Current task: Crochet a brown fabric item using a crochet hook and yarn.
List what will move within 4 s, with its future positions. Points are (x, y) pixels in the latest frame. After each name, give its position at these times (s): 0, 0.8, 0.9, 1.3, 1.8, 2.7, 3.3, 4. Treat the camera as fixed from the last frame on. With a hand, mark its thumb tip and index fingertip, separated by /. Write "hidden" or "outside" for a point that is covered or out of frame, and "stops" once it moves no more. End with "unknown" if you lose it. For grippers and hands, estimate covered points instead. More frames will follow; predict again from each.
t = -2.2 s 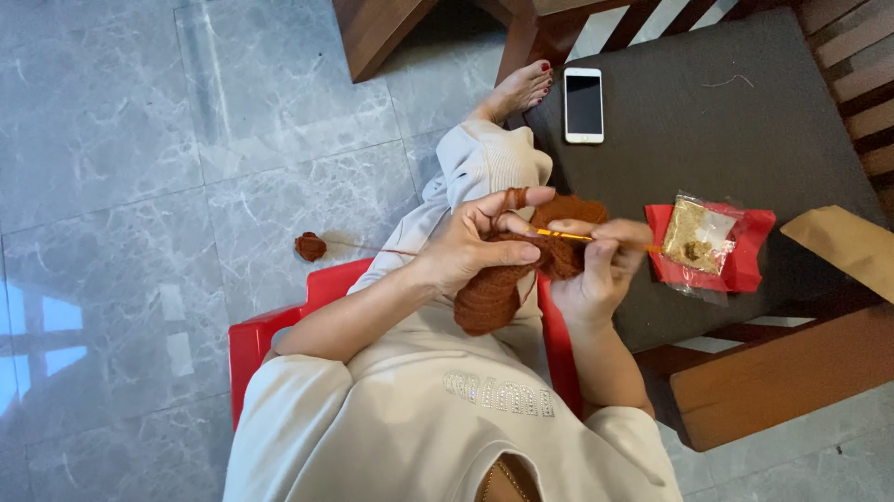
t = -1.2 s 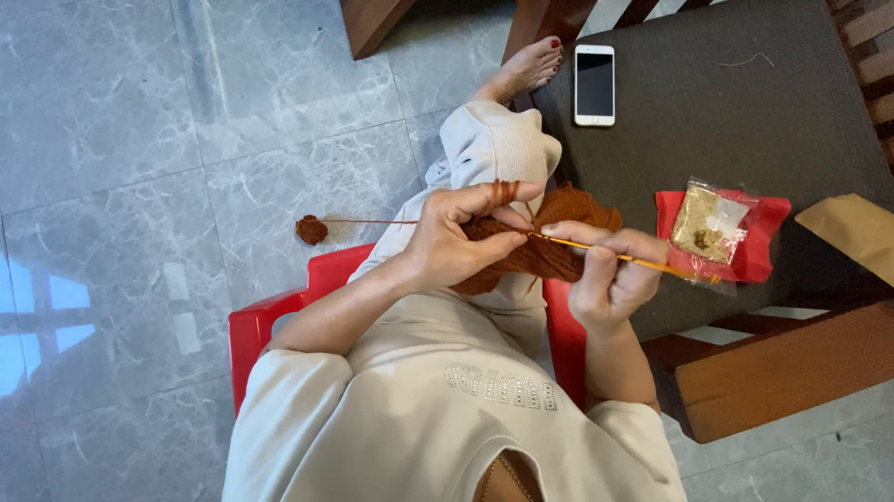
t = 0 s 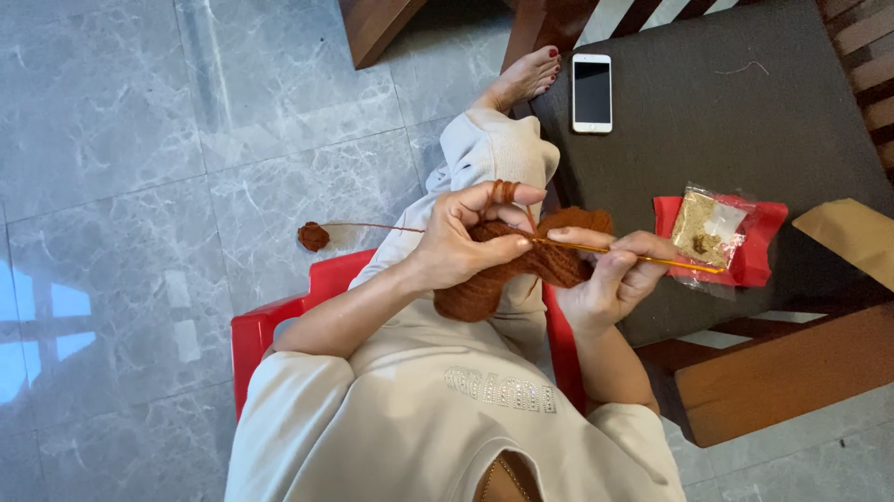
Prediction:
gold crochet hook: (626, 255) (571, 261) (563, 260) (607, 256) (632, 265) (606, 237) (585, 261) (626, 278)
left hand: (532, 244)/(538, 192) (546, 234)/(539, 159) (549, 245)/(544, 174) (540, 249)/(537, 172) (535, 245)/(543, 194) (523, 263)/(553, 181) (550, 250)/(543, 175) (537, 240)/(542, 176)
right hand: (633, 256)/(621, 254) (554, 256)/(557, 253) (547, 248)/(554, 257) (601, 262)/(599, 247) (641, 263)/(630, 263) (613, 238)/(608, 239) (570, 272)/(579, 261) (635, 288)/(623, 272)

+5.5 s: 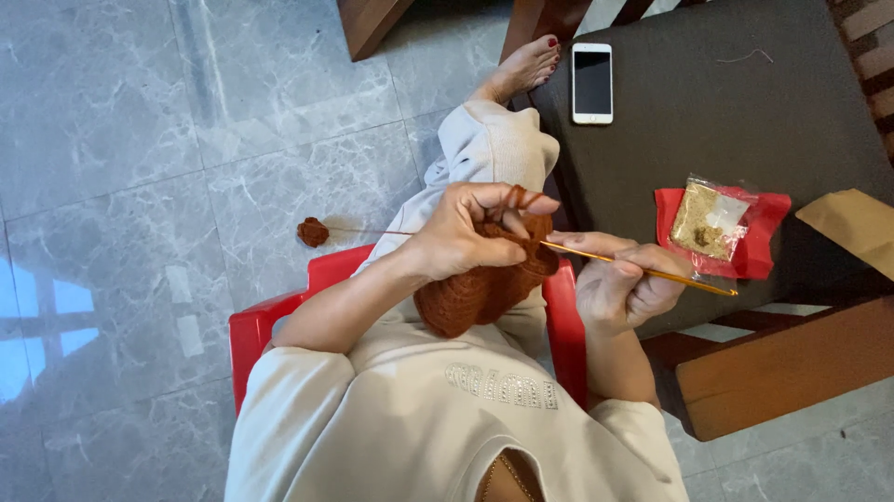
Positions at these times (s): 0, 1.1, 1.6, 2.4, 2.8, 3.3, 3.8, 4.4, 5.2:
gold crochet hook: (636, 268) (599, 229) (588, 225) (597, 215) (569, 271) (600, 233) (625, 231) (587, 293) (622, 242)
brown crocheted piece: (492, 276) (494, 278) (493, 271) (501, 277) (522, 245) (514, 251) (522, 250) (532, 240) (512, 259)
left hand: (527, 256)/(547, 204) (541, 252)/(546, 208) (528, 241)/(531, 213) (492, 267)/(524, 144) (533, 243)/(522, 150) (535, 248)/(534, 168) (528, 244)/(533, 167) (536, 232)/(534, 184) (523, 237)/(528, 171)
right hand: (638, 271)/(629, 265) (615, 223)/(605, 229) (568, 215)/(571, 222) (567, 212)/(571, 221) (551, 254)/(561, 246) (610, 234)/(599, 229) (616, 228)/(608, 235) (557, 263)/(562, 272) (602, 234)/(593, 249)

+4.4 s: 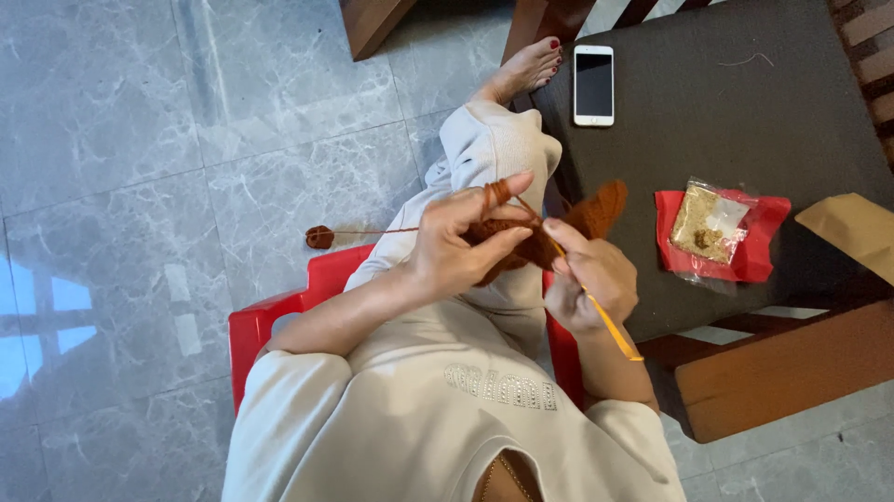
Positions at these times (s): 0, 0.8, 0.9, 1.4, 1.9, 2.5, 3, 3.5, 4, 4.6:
gold crochet hook: (588, 294) (624, 244) (625, 252) (578, 289) (586, 281) (632, 264) (580, 245) (582, 262) (597, 246) (630, 261)
brown crocheted piece: (534, 240) (514, 259) (516, 259) (526, 240) (510, 258) (505, 264) (496, 271) (496, 273) (506, 269) (501, 263)
left hand: (538, 232)/(537, 184) (524, 237)/(531, 171) (523, 235)/(530, 171) (534, 224)/(528, 168) (529, 242)/(541, 177) (535, 241)/(541, 182) (542, 247)/(543, 178) (543, 241)/(538, 167) (542, 246)/(538, 174) (537, 241)/(540, 186)
right hand: (558, 263)/(563, 273) (604, 235)/(595, 250) (598, 240)/(596, 249) (542, 259)/(554, 254) (557, 275)/(563, 262) (622, 261)/(613, 258) (557, 244)/(572, 242) (556, 250)/(576, 253) (573, 239)/(577, 240) (621, 248)/(618, 258)

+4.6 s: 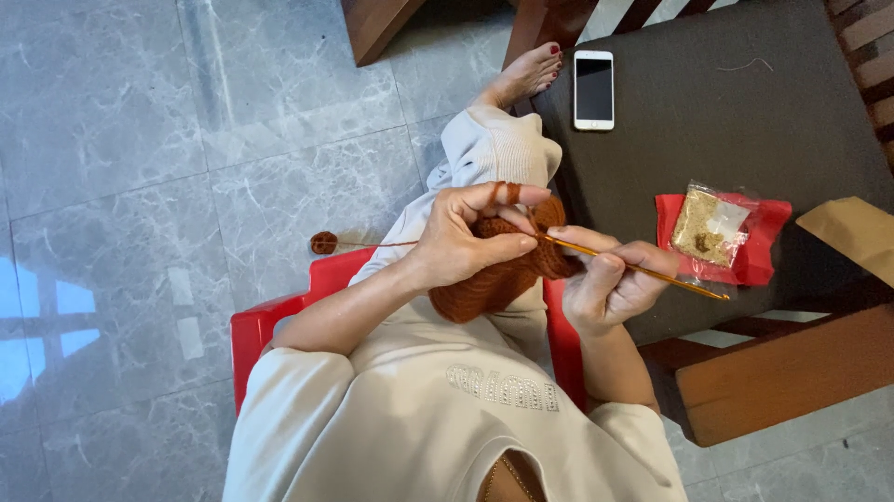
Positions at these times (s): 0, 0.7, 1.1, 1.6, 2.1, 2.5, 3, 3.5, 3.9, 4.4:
gold crochet hook: (631, 266) (585, 245) (611, 244) (587, 279) (589, 273) (616, 292) (593, 281) (580, 267) (620, 257) (652, 275)
brown crocheted piece: (503, 268) (499, 279) (506, 280) (518, 286) (522, 293) (519, 272) (512, 285) (515, 268) (515, 282) (507, 282)
left hand: (538, 246)/(542, 192) (533, 243)/(543, 201) (498, 254)/(539, 196) (561, 268)/(557, 198) (551, 247)/(554, 221) (526, 215)/(502, 250) (576, 258)/(551, 138) (562, 250)/(520, 142) (561, 268)/(547, 155) (551, 268)/(553, 169)
right hand: (622, 253)/(619, 263) (572, 243)/(580, 242) (597, 238)/(601, 242) (558, 267)/(575, 266) (569, 276)/(582, 269) (607, 296)/(617, 291) (585, 278)/(599, 280) (564, 258)/(580, 251) (615, 262)/(607, 251) (642, 274)/(630, 266)

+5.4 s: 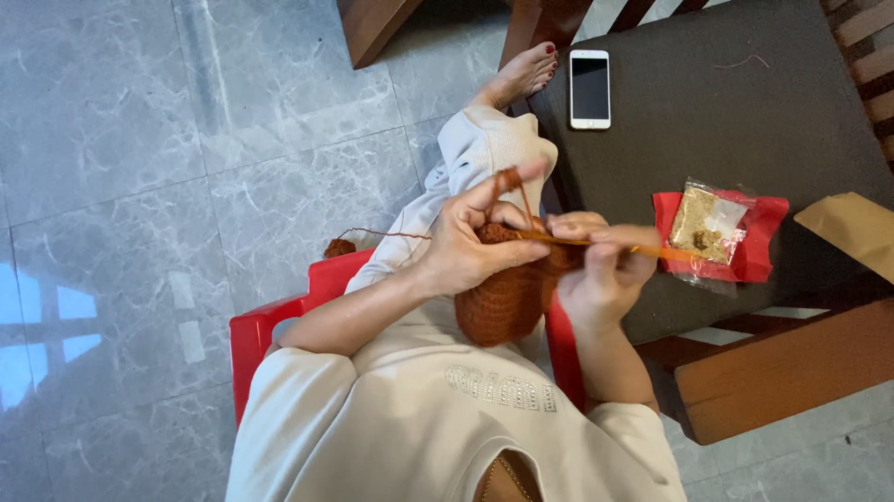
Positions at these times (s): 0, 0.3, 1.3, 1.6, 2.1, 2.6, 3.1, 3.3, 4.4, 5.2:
gold crochet hook: (609, 247) (604, 246) (620, 230) (620, 247) (623, 253) (587, 303) (558, 273) (586, 276) (637, 258) (627, 258)
brown crocheted piece: (508, 283) (509, 272) (510, 253) (509, 256) (501, 268) (531, 245) (512, 264) (507, 258) (509, 270) (513, 272)
left hand: (543, 254)/(536, 165) (536, 261)/(531, 168) (528, 258)/(543, 196) (527, 259)/(541, 201) (526, 258)/(542, 207) (516, 239)/(524, 230) (543, 257)/(541, 183) (528, 252)/(534, 184) (503, 256)/(523, 239) (544, 267)/(546, 205)
right hand: (608, 245)/(602, 240) (588, 240)/(587, 244) (631, 229)/(616, 228) (625, 247)/(614, 242) (618, 252)/(608, 250) (547, 285)/(562, 277) (539, 266)/(544, 267) (569, 284)/(570, 263) (603, 251)/(610, 244) (598, 251)/(599, 246)

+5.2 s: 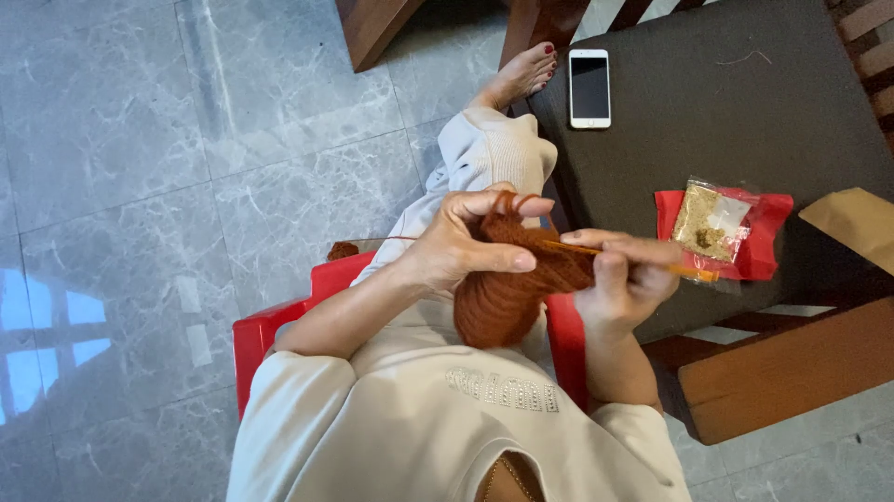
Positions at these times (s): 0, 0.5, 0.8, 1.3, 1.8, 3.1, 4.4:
gold crochet hook: (629, 259) (579, 272) (610, 261) (610, 278) (640, 276) (593, 228) (513, 272)
brown crocheted piece: (514, 275) (531, 254) (526, 259) (530, 253) (524, 249) (480, 266) (451, 269)
left hand: (545, 269)/(546, 207) (555, 236)/(554, 187) (546, 240)/(548, 182) (553, 265)/(550, 196) (545, 247)/(546, 196) (504, 247)/(512, 210) (476, 243)/(461, 188)
right hand: (599, 253)/(601, 248) (558, 265)/(568, 268) (604, 268)/(598, 249) (610, 272)/(605, 268) (640, 276)/(634, 269) (603, 221)/(599, 223) (493, 270)/(509, 273)

